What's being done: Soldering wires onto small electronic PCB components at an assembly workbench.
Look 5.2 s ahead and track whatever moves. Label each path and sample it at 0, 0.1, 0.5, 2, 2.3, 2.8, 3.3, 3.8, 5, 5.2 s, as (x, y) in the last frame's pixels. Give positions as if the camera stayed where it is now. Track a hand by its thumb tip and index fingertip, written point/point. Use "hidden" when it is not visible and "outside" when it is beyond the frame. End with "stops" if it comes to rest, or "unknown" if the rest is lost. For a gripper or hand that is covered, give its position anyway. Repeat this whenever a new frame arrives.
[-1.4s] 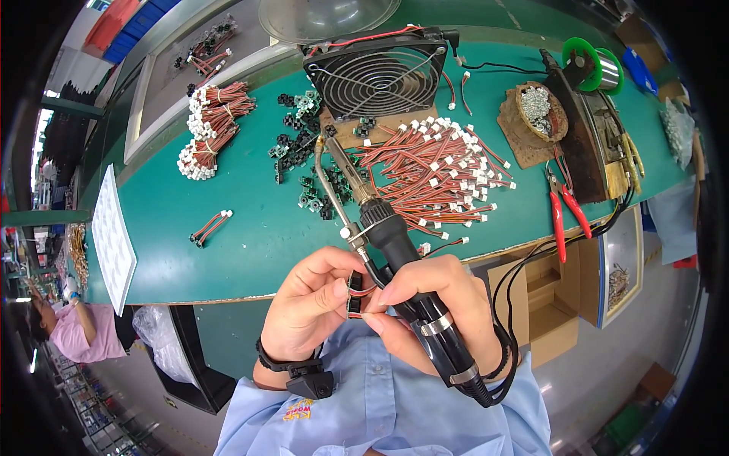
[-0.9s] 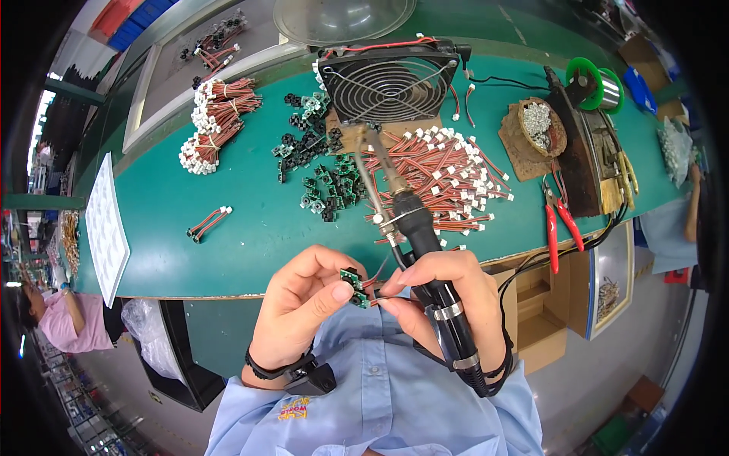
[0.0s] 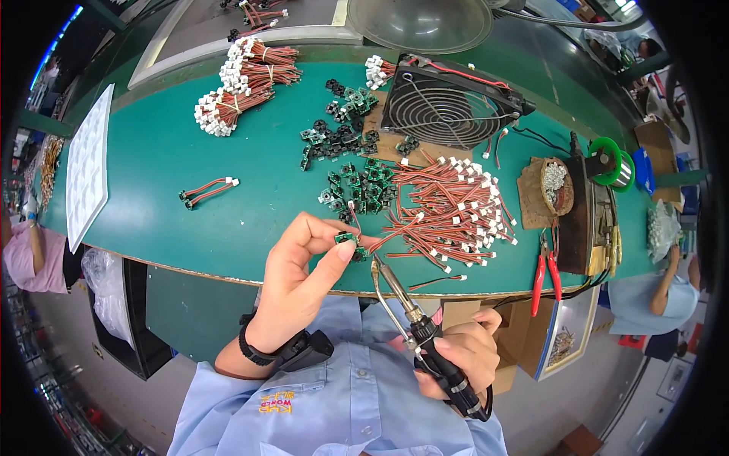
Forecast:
black soldering iron with solder feed tube: (428, 339) (428, 337) (429, 336) (495, 319) (534, 261) (452, 271) (449, 272) (455, 282) (478, 269) (472, 266)
pair of small circuit boards with splayed wires: (352, 244) (353, 245) (355, 246) (355, 247) (353, 265) (209, 202) (215, 186) stops
red and black wire with white connector: (437, 279) (437, 279) (437, 279) (437, 279) (437, 279) (424, 285) (421, 294) (419, 303) (438, 299) (439, 303)
left hand: (348, 245)/(341, 246) (348, 246)/(341, 247) (353, 248)/(349, 247) (349, 244)/(348, 246) (341, 259)/(347, 256) (215, 217)/(210, 204) (323, 268)/(320, 249) (398, 308)/(395, 301) (350, 287)/(360, 273) (364, 303)/(373, 285)
right hand: (412, 366)/(433, 343) (413, 364)/(433, 342) (414, 364)/(433, 341) (475, 334)/(512, 316) (524, 260)/(551, 244) (434, 301)/(433, 292) (422, 306)/(424, 294) (411, 318)/(421, 311) (429, 297)/(461, 294) (422, 301)/(456, 293)

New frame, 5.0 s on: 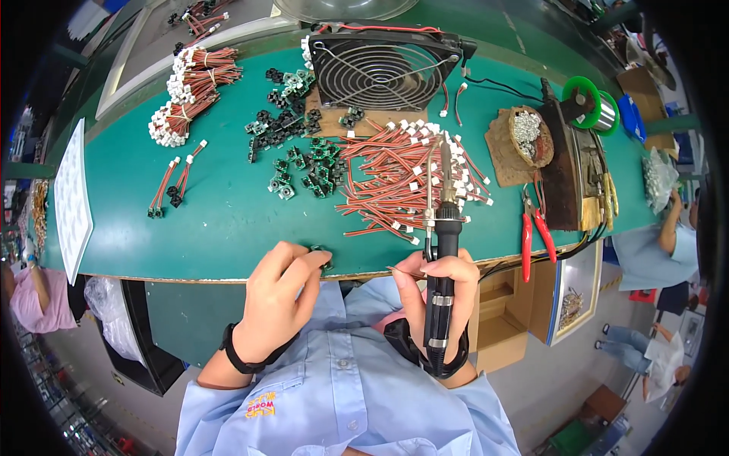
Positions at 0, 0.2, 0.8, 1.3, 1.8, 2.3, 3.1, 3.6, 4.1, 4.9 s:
black soldering iron with solder feed tube: (447, 237) (437, 235) (403, 227) (390, 231) (380, 232) (380, 231) (394, 226) (437, 273) (396, 319) (397, 317)
pair of small green circuit boards: (320, 256) (324, 266) (331, 288) (331, 296) (326, 295) (325, 297) (337, 293) (320, 245) stops
red and black wire with white connector: (410, 275) (407, 280) (368, 282) (364, 291) (367, 292) (374, 291) (380, 284) (323, 220) (316, 213) (321, 212)
left hand: (317, 273)/(322, 257) (327, 287)/(330, 268) (317, 286)/(329, 261) (318, 291)/(337, 275) (310, 288)/(336, 276) (308, 289)/(334, 275) (322, 290)/(333, 272) (314, 250)/(305, 237) (313, 244)/(304, 234) (318, 247)/(304, 238)
right hand: (399, 274)/(429, 267) (388, 279)/(420, 267) (359, 291)/(391, 267) (348, 303)/(381, 272) (341, 301)/(368, 279) (344, 301)/(366, 279) (355, 295)/(382, 265) (392, 320)/(424, 284) (386, 352)/(391, 327) (385, 351)/(395, 326)

